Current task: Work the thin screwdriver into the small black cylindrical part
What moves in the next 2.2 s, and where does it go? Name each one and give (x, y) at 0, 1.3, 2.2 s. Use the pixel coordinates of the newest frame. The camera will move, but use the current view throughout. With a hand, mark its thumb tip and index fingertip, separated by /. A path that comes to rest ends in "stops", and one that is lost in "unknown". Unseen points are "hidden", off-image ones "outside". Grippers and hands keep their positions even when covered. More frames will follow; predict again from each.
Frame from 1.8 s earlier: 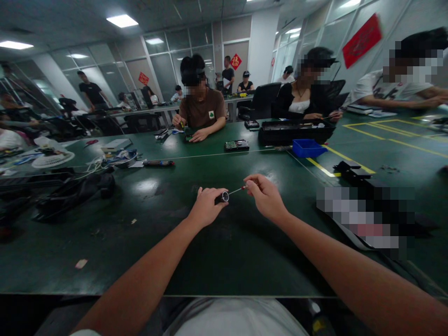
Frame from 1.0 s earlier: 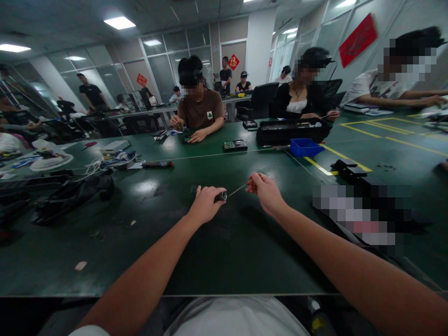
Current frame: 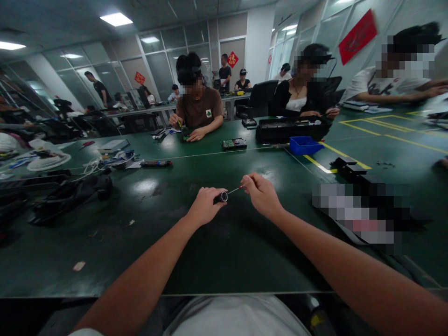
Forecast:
small black cylindrical part: (221, 198) (220, 196) (231, 202)
left hand: (225, 202)/(228, 191) (224, 202)/(226, 193) (236, 206)/(236, 202)

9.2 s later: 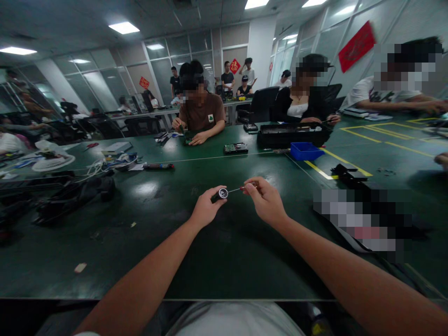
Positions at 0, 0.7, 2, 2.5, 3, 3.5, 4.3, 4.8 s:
right hand: (247, 184)/(245, 186) (248, 184)/(242, 183) (249, 180)/(247, 185) (247, 183)/(244, 190) (246, 185)/(244, 183) (254, 175)/(252, 181) (246, 186)/(243, 186) (246, 186)/(243, 187)

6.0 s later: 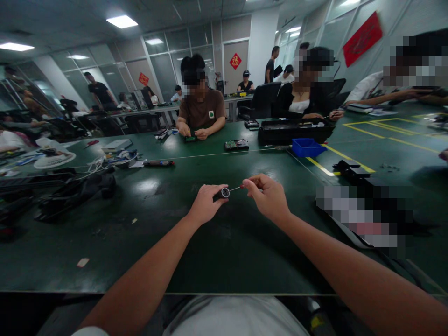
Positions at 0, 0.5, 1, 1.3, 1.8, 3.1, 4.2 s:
small black cylindrical part: (221, 194) (221, 193) (223, 192) (222, 192) (222, 193) (221, 195) (230, 207)
left hand: (227, 198)/(228, 186) (226, 197)/(228, 185) (227, 198)/(230, 185) (227, 197)/(229, 184) (227, 198)/(229, 186) (226, 201)/(229, 189) (233, 213)/(237, 207)
right hand: (245, 181)/(245, 185) (250, 178)/(248, 177) (257, 172)/(253, 177) (249, 181)/(246, 182) (252, 177)/(248, 180) (252, 177)/(250, 180) (247, 181)/(245, 179)

